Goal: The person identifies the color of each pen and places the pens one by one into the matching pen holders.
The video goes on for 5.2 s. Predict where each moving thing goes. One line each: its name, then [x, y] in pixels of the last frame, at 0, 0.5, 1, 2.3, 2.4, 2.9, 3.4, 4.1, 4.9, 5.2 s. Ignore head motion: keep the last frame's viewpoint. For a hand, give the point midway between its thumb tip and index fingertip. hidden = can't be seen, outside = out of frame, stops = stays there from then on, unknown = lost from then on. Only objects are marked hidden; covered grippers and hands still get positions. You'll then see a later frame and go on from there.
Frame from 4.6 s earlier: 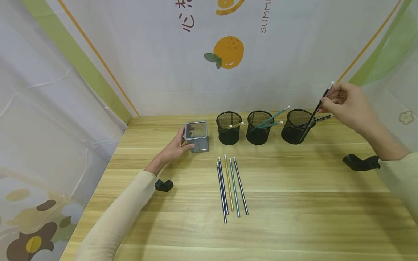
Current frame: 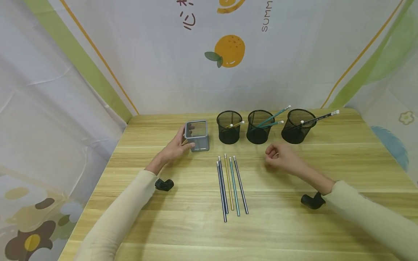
dark blue pencil: [241, 185] [241, 185] [241, 185] [249, 183] [250, 183] [251, 175] [248, 160] [226, 146] [221, 140] [220, 138]
right hand: [264, 158] [244, 172] [238, 176] [242, 174] [243, 173] [245, 167] [242, 154] [225, 149] [219, 145] [217, 142]

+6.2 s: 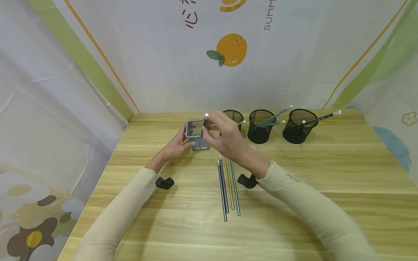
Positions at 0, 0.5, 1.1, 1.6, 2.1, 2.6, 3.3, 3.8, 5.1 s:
dark blue pencil: [205, 123] [198, 122] [198, 130] [198, 135] [202, 134] stops
teal pencil: [235, 186] [235, 186] [235, 186] [235, 186] [235, 186] [235, 186] [235, 186] [241, 186] [249, 176]
right hand: [201, 126] [194, 124] [196, 132] [199, 139] [207, 147] [221, 155] [232, 164] [231, 166] [240, 157]

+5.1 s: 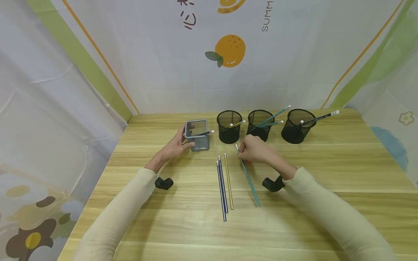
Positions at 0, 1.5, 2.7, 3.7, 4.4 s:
teal pencil: [248, 175] [264, 140] [268, 105] [252, 121] [252, 121]
right hand: [239, 157] [259, 122] [270, 93] [259, 114] [258, 124]

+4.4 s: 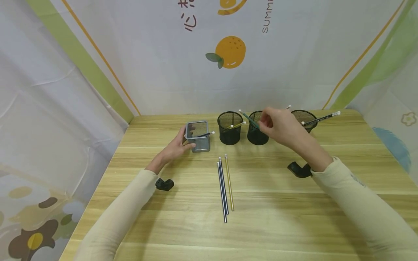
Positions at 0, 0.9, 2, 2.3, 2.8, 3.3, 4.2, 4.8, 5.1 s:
yellow pencil: [229, 183] [229, 183] [229, 183] [229, 182] [234, 182] [239, 180] [250, 171] [252, 163] [252, 156]
right hand: [259, 125] [251, 159] [231, 171] [228, 173] [229, 172] [234, 173] [244, 163] [246, 154] [248, 149]

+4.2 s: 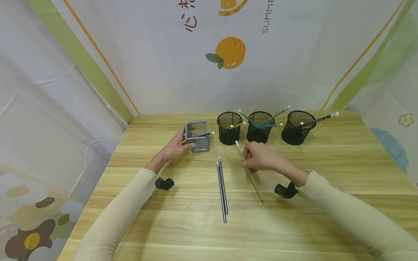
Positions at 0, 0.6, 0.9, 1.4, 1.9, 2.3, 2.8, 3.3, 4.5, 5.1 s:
yellow pencil: [250, 171] [252, 163] [252, 156] [254, 141] [262, 119] [264, 112] [262, 113] [253, 118] [233, 129] [232, 129]
right hand: [243, 163] [246, 154] [247, 149] [252, 137] [260, 118] [263, 110] [262, 111] [253, 116] [236, 133] [235, 140]

